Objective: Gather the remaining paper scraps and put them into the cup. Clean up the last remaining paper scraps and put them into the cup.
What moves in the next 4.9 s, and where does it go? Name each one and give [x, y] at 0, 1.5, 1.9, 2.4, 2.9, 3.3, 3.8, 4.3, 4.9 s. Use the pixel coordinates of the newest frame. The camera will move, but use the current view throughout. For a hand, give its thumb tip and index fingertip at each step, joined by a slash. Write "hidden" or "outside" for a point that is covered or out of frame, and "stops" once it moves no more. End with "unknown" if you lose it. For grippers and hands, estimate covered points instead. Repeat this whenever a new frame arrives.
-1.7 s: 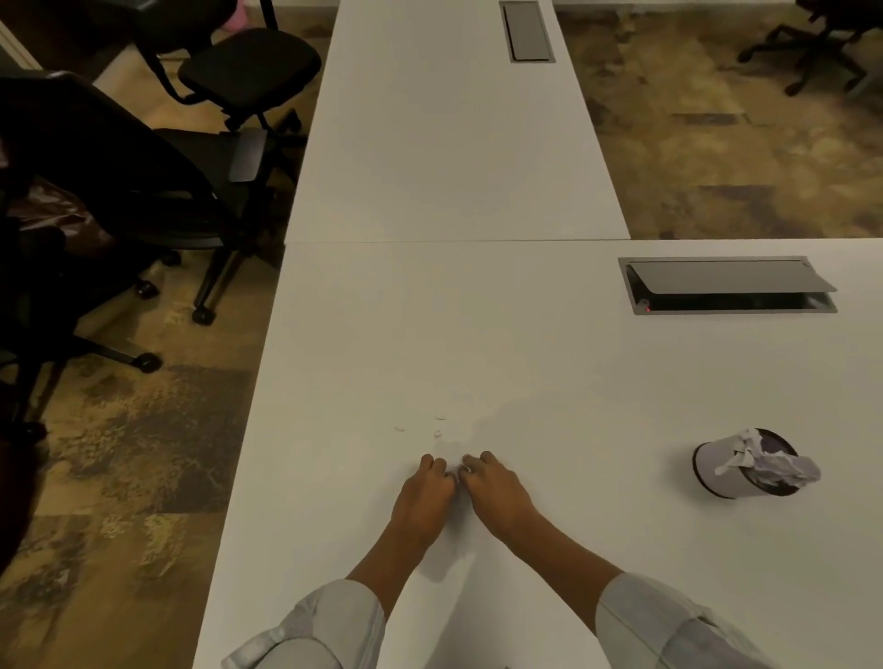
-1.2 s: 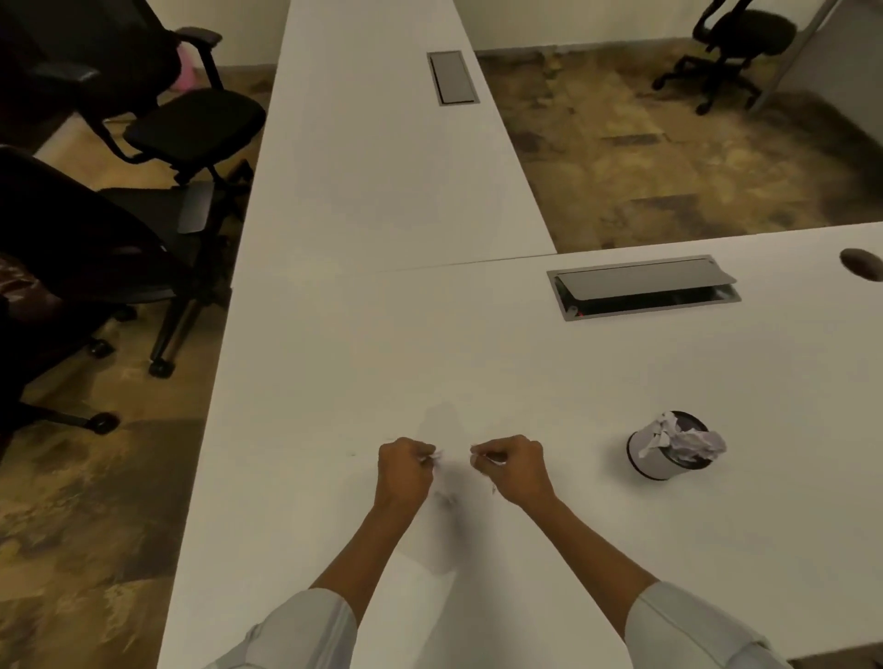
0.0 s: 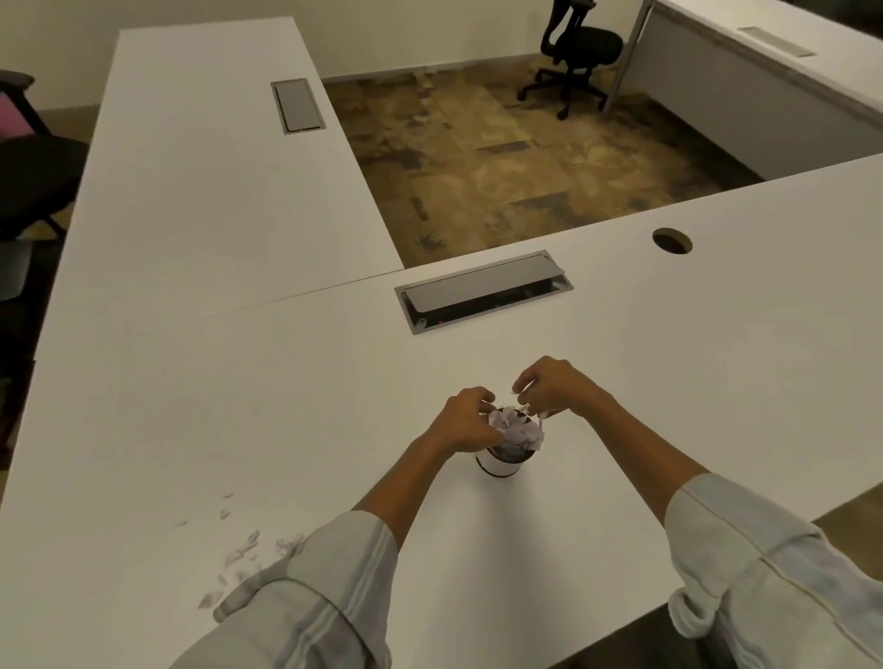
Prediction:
handful of paper scraps: [508, 419] [491, 428] hidden hidden hidden hidden hidden hidden hidden
pile of small paper scraps: [241, 559] [241, 559] [197, 558] [218, 595] [240, 633] [366, 534] [508, 423] [506, 421] hidden
left hand: [505, 443]/[492, 399] [206, 599]/[161, 542] [206, 603]/[160, 508] [224, 632]/[200, 565] outside [322, 529]/[333, 520] [492, 421]/[498, 414] [476, 411]/[487, 403] [426, 426]/[445, 420]
right hand: [528, 404]/[518, 396] [295, 548]/[306, 507] [244, 520]/[241, 469] [242, 607]/[219, 567] [297, 624]/[289, 620] [403, 508]/[400, 505] [513, 422]/[514, 420] [524, 419]/[523, 406] [482, 455]/[501, 457]

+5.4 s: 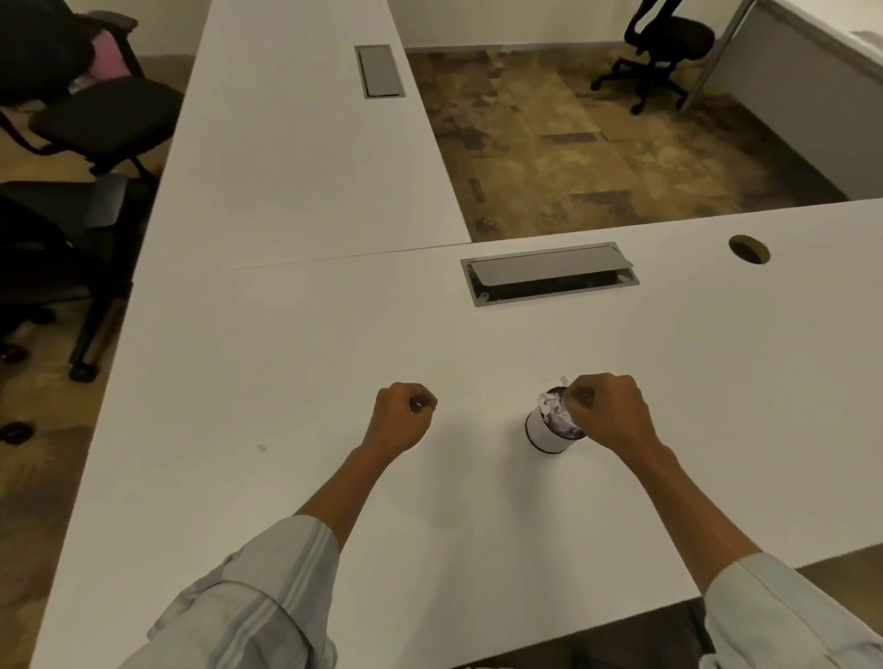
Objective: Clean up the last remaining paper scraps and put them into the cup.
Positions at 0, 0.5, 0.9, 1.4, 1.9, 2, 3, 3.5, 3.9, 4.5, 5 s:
small white paper scrap: [563, 379] [563, 379] [563, 379] [563, 379] [563, 379] [563, 379] hidden hidden [587, 395] hidden hidden
left hand: [420, 412]/[436, 411] [247, 476]/[254, 440] [235, 486]/[253, 440] [245, 470]/[259, 473] [440, 420]/[443, 429] [502, 397]/[506, 404] [510, 387]/[525, 382] [502, 407]/[513, 402] [514, 403]/[522, 400] [499, 412]/[508, 409] [495, 428]/[506, 424]
right hand: [576, 400]/[568, 404] [390, 476]/[388, 446] [309, 558]/[310, 543] [357, 549]/[343, 538] [517, 448]/[519, 436] [555, 418]/[558, 412] [572, 410]/[542, 399] [630, 443]/[608, 425] [594, 398]/[590, 388] [607, 363]/[594, 354] [572, 412]/[562, 403]

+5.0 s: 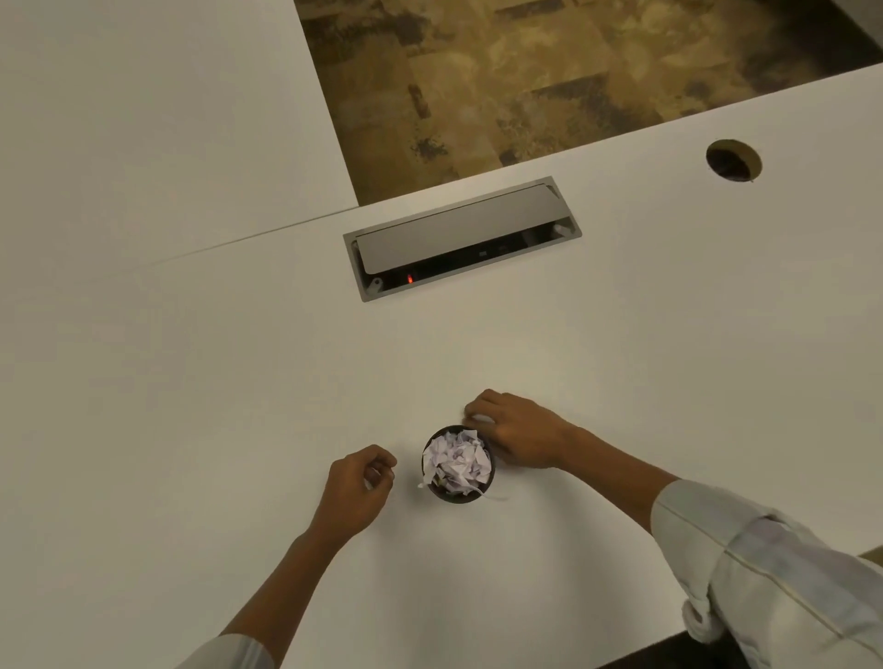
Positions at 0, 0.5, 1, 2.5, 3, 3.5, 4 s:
left hand: [384, 476]/[395, 471] [394, 477]/[403, 473] [371, 505]/[379, 500] [243, 569]/[247, 563] [87, 644]/[86, 644] [76, 667]/[72, 668] [114, 668]/[111, 668]
right hand: [486, 436]/[474, 423] [521, 445]/[520, 447] [471, 450]/[468, 453] [481, 561]/[489, 567] [462, 519]/[462, 521] [490, 524]/[513, 515] [451, 477]/[443, 468]

